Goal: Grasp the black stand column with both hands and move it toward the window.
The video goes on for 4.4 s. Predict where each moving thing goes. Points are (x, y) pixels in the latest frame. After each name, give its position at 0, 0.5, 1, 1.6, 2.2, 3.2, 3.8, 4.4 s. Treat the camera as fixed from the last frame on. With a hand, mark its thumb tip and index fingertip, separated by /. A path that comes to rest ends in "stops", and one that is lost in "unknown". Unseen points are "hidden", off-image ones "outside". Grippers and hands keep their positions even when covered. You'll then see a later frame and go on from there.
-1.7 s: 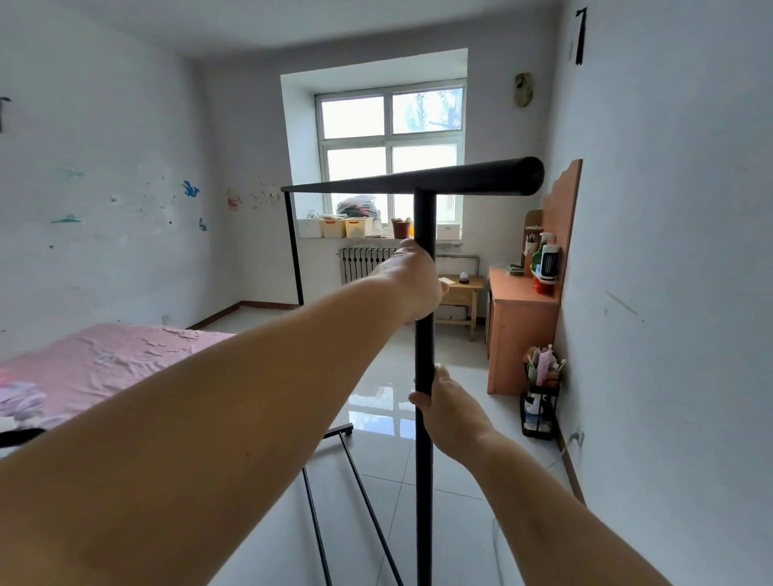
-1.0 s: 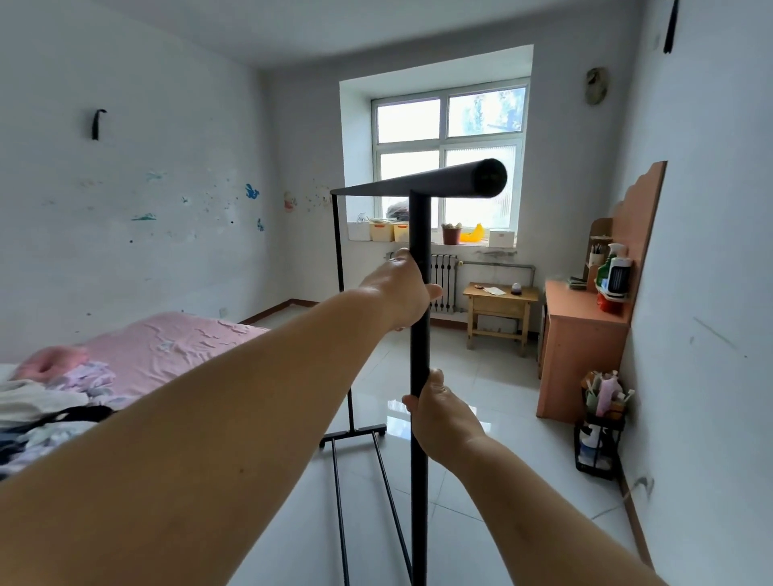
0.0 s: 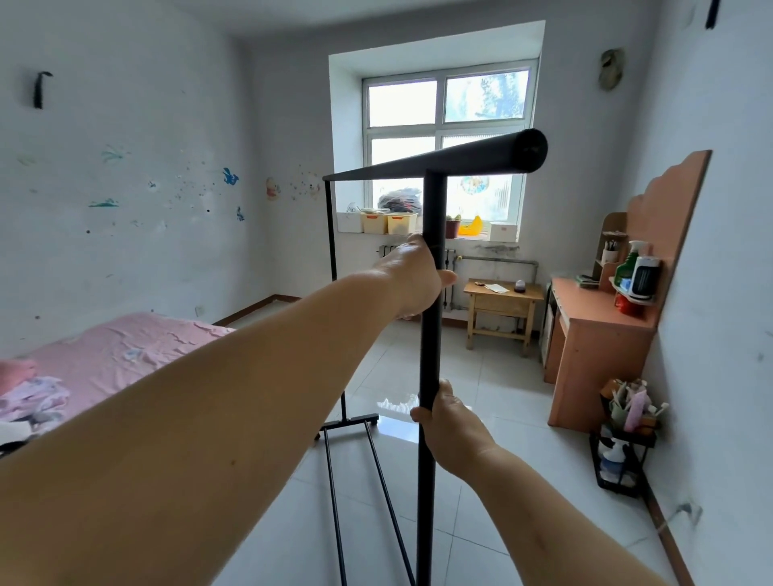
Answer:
black metal clothes rack: (430, 344) (418, 311) (402, 286) (406, 259) (441, 244) (451, 227) (460, 220) (460, 216)
left hand: (456, 270)/(430, 258) (439, 255)/(421, 245) (414, 236)/(401, 229) (416, 222)/(409, 219) (451, 215)/(446, 216) (458, 204)/(454, 206) (468, 202)/(463, 201) (466, 198)/(460, 198)
right hand: (425, 408)/(422, 400) (432, 350)/(407, 363) (404, 328)/(396, 332) (399, 296)/(402, 292) (437, 274)/(437, 272) (446, 249)/(447, 247) (457, 239)/(456, 238) (456, 232)/(456, 231)

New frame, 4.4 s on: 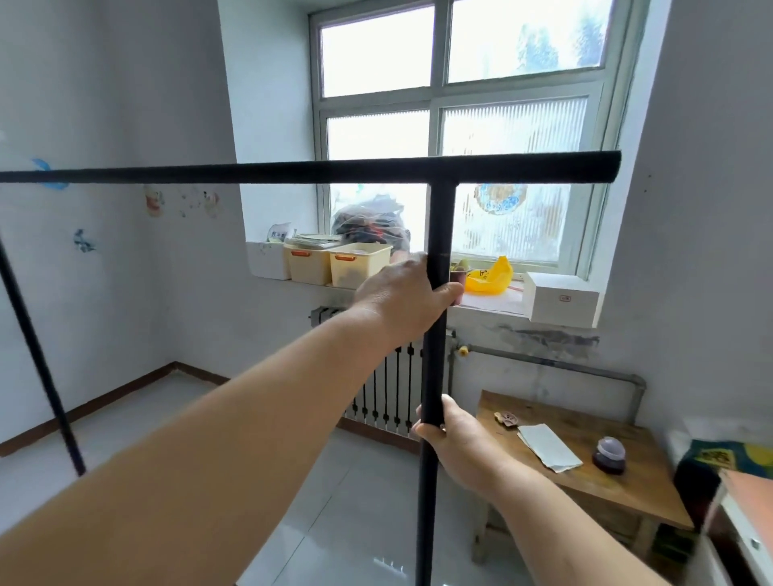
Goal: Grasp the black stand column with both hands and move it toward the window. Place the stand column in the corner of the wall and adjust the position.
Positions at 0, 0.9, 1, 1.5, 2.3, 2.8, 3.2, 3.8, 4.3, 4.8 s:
black metal clothes rack: (434, 356) (388, 272) (380, 268) (348, 254) (308, 247) (291, 242) (273, 237) (250, 236) (235, 236) (225, 232)
left hand: (463, 279)/(437, 268) (399, 231)/(388, 234) (390, 228)/(381, 231) (357, 221)/(347, 224) (290, 261)/(287, 263) (268, 258)/(265, 260) (251, 263)/(248, 266) (229, 261)/(226, 264) (205, 227)/(201, 221) (199, 196)/(199, 189)
right hand: (417, 423)/(416, 418) (384, 305)/(384, 303) (377, 302)/(376, 299) (347, 282)/(347, 281) (310, 265)/(310, 261) (291, 259)/(291, 256) (274, 254)/(274, 252) (252, 252)/(252, 248) (237, 250)/(237, 247) (227, 249)/(227, 245)

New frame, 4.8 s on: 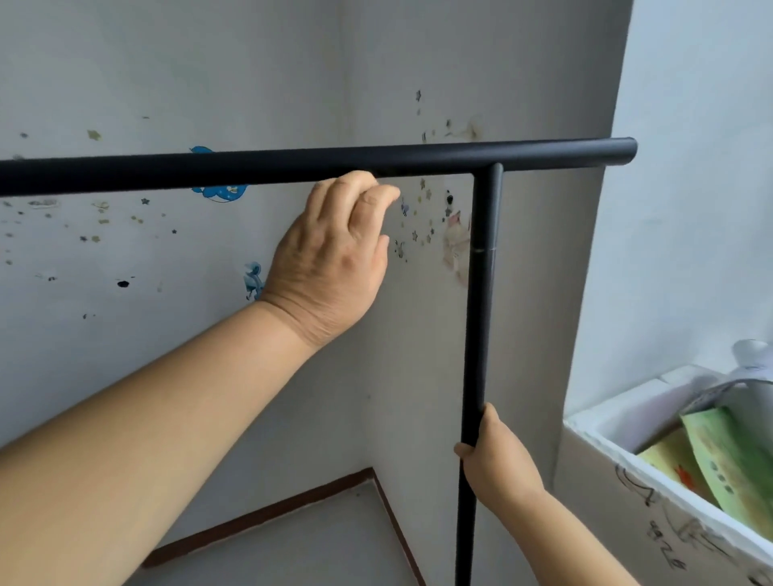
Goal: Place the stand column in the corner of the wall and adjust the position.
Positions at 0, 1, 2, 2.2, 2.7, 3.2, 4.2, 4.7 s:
black metal clothes rack: (475, 362) (488, 405) (442, 363) (424, 347) (401, 320) (375, 303) (341, 263) (330, 258)
left hand: (372, 238)/(379, 195) (401, 222)/(413, 141) (350, 217)/(362, 133) (336, 215)/(347, 136) (330, 229)/(327, 162) (344, 290)/(330, 269) (345, 266)/(341, 255) (333, 263)/(330, 253)
right hand: (470, 443)/(472, 429) (467, 475)/(480, 457) (435, 445)/(432, 416) (422, 427)/(421, 397) (401, 390)/(397, 370) (374, 354)/(381, 340) (343, 311)/(344, 303) (334, 303)/(335, 296)

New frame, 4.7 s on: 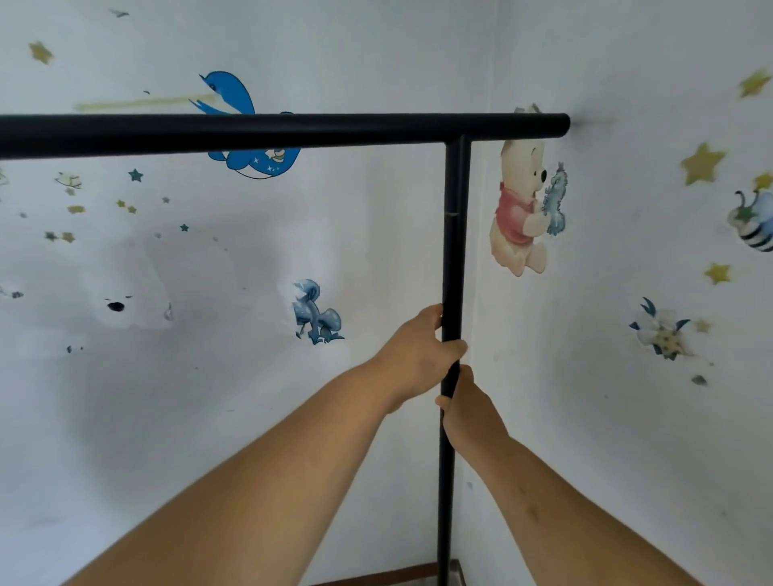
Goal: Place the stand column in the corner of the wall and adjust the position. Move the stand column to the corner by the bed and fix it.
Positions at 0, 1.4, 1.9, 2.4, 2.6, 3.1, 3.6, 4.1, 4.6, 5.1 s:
black metal clothes rack: (452, 320) (433, 325) (430, 355) (418, 418) (418, 418) (418, 418) hidden hidden outside outside
left hand: (463, 339)/(451, 303) (354, 382)/(339, 360) (273, 479)/(259, 454) outside/(103, 563) outside outside unknown
right hand: (444, 397)/(447, 376) (430, 384)/(438, 365) (401, 440)/(436, 409) (288, 530)/(312, 485) (196, 556)/(220, 514) outside outside outside outside outside

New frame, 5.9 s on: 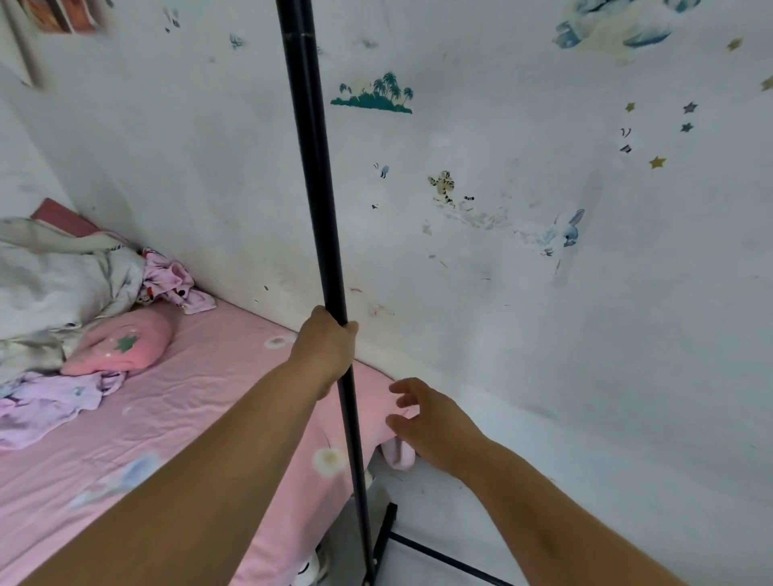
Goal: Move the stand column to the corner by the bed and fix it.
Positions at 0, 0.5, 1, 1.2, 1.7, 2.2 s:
black metal clothes rack: (333, 284) (351, 277) (357, 285) (364, 278) (393, 254) (403, 243)
left hand: (352, 317)/(337, 316) (363, 308)/(356, 305) (366, 317)/(362, 309) (373, 308)/(369, 300) (392, 269)/(392, 261) (406, 252)/(399, 250)
right hand: (388, 413)/(387, 386) (352, 402)/(362, 362) (340, 394)/(359, 358) (343, 384)/(365, 350) (365, 359)/(391, 328) (381, 351)/(400, 319)

